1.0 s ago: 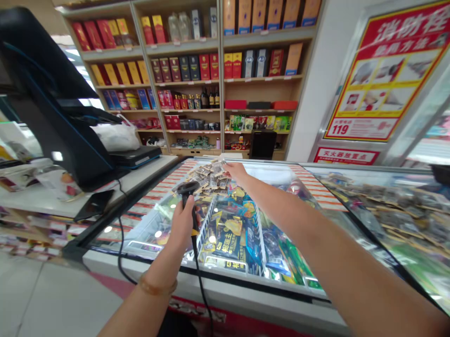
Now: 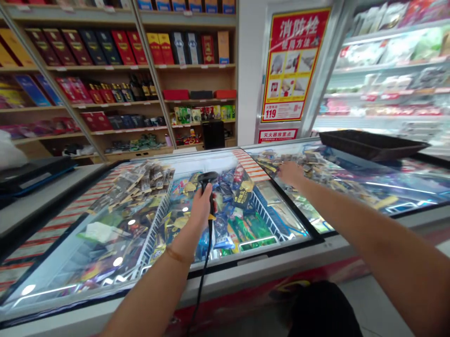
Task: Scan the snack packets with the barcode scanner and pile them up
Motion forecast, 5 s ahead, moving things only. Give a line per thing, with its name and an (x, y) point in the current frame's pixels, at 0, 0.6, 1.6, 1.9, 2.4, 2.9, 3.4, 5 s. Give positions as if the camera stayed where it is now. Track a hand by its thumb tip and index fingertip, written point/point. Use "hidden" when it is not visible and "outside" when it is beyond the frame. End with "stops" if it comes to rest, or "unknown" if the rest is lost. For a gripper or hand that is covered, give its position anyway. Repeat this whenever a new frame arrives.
black corded barcode scanner: (207, 185) (207, 187) (210, 188) (219, 190) (218, 189) (199, 188) (89, 210) (207, 188)
clear snack packet with tan edge: hidden (267, 161) (228, 169) (226, 169) (225, 168) (229, 168) (159, 168) hidden
left hand: (213, 181)/(210, 191) (215, 186)/(211, 195) (217, 189)/(212, 199) (226, 196)/(220, 204) (225, 194)/(219, 203) (206, 186)/(204, 197) (101, 205)/(107, 217) (215, 191)/(210, 198)
right hand: (277, 172)/(278, 171) (261, 173)/(262, 163) (223, 166)/(226, 165) (225, 163)/(225, 162) (224, 164)/(224, 162) (227, 166)/(229, 167) (161, 167)/(164, 163) (272, 163)/(277, 162)

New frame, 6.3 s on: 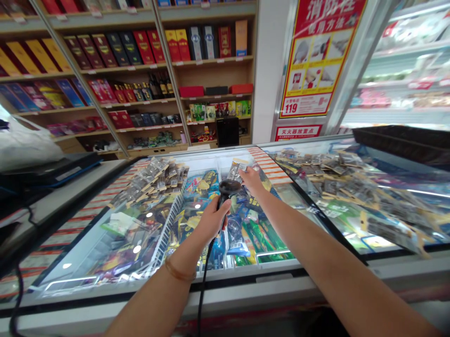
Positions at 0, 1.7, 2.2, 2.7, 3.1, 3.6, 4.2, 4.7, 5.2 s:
black corded barcode scanner: (227, 194) (223, 181) (231, 190) (227, 190) (231, 189) (235, 189) (218, 186) (126, 200) (181, 186)
clear snack packet with tan edge: hidden hidden hidden (266, 160) (242, 168) (239, 169) (238, 173) (172, 197) hidden
left hand: (234, 199)/(228, 206) (230, 180)/(225, 190) (238, 192)/(231, 202) (234, 191)/(228, 200) (239, 194)/(232, 201) (243, 196)/(236, 203) (228, 186)/(222, 195) (135, 196)/(135, 208) (190, 183)/(187, 194)
right hand: (238, 170)/(238, 173) (303, 171)/(297, 169) (335, 161)/(358, 158) (265, 156)/(267, 157) (241, 166)/(242, 162) (237, 168)/(238, 163) (239, 170)/(240, 170) (174, 200)/(178, 198) (222, 187)/(223, 175)

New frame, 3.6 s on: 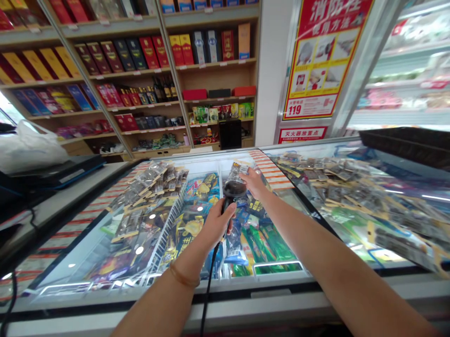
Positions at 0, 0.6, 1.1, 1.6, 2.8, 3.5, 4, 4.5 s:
black corded barcode scanner: (232, 195) (214, 192) (119, 206) (176, 192) (218, 192) (222, 194) (227, 193) (233, 196)
clear snack packet with tan edge: (238, 173) (237, 177) (169, 201) hidden hidden hidden hidden hidden
clear snack packet with tan edge: hidden hidden hidden hidden hidden (282, 156) (243, 171) (242, 172)
left hand: (239, 203)/(232, 209) (223, 192)/(218, 202) (128, 202)/(128, 214) (184, 189)/(182, 200) (226, 195)/(222, 203) (230, 197)/(224, 206) (234, 201)/(228, 207) (240, 205)/(233, 210)
right hand: (236, 172)/(237, 167) (238, 174)/(239, 174) (171, 205)/(175, 203) (220, 192)/(222, 179) (302, 168)/(309, 166) (282, 157)/(282, 158) (240, 173)/(241, 170) (242, 169)/(242, 174)

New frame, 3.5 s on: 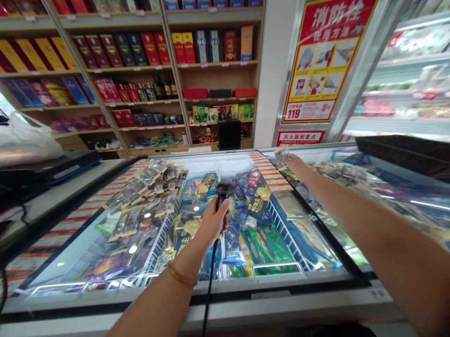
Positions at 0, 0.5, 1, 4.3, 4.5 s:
black corded barcode scanner: (224, 195) (229, 194) (234, 197) (229, 190) (232, 192)
clear snack packet with tan edge: (282, 158) (243, 172) (243, 173) hidden hidden
left hand: (232, 198)/(225, 206) (236, 203)/(229, 208) (242, 207)/(234, 211) (237, 194)/(232, 203) (240, 196)/(234, 204)
right hand: (282, 160)/(281, 161) (241, 175)/(241, 171) (243, 170)/(242, 175) unknown

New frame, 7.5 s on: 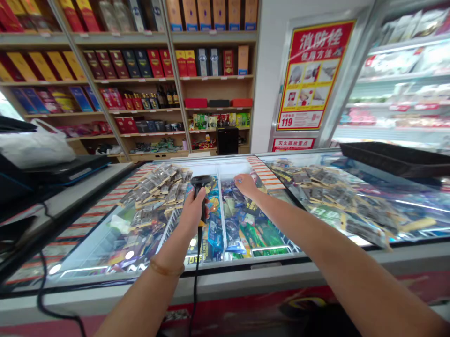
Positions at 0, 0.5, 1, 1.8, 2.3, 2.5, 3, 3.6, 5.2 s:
black corded barcode scanner: (200, 187) (226, 187) (227, 188) (226, 190) (230, 192) (232, 191) (237, 192) (200, 186) (224, 190)
clear snack packet with tan edge: hidden hidden hidden (252, 181) (243, 176) (244, 176) (244, 174) (240, 179) hidden
left hand: (207, 185)/(203, 195) (233, 191)/(227, 198) (233, 192)/(228, 200) (232, 191)/(228, 200) (235, 194)/(231, 202) (238, 196)/(233, 204) (242, 198)/(237, 206) (205, 186)/(202, 198) (228, 193)/(226, 204)
right hand: (236, 181)/(232, 181) (296, 178)/(293, 180) (290, 178)/(289, 180) (252, 183)/(259, 187) (240, 173)/(239, 171) (242, 173)/(241, 169) (242, 173)/(243, 169) (239, 177)/(239, 174) (281, 167)/(287, 162)

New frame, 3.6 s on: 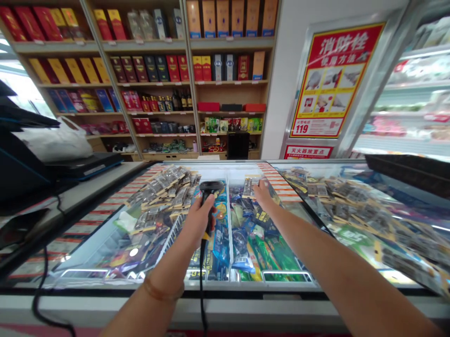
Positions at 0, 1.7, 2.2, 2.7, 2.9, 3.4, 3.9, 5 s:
black corded barcode scanner: (210, 194) (235, 199) (237, 199) (242, 201) (239, 203) (247, 204) (247, 204) (122, 210)
clear snack packet with tan edge: hidden hidden hidden (272, 170) (254, 183) (254, 183) (254, 184) (183, 179)
left hand: (215, 194)/(211, 206) (239, 203)/(236, 215) (240, 204)/(238, 216) (247, 209)/(242, 218) (245, 209)/(238, 217) (252, 214)/(245, 222) (253, 213)/(245, 221) (130, 207)/(134, 221)
right hand: (250, 184)/(250, 182) (296, 177)/(302, 171) unknown

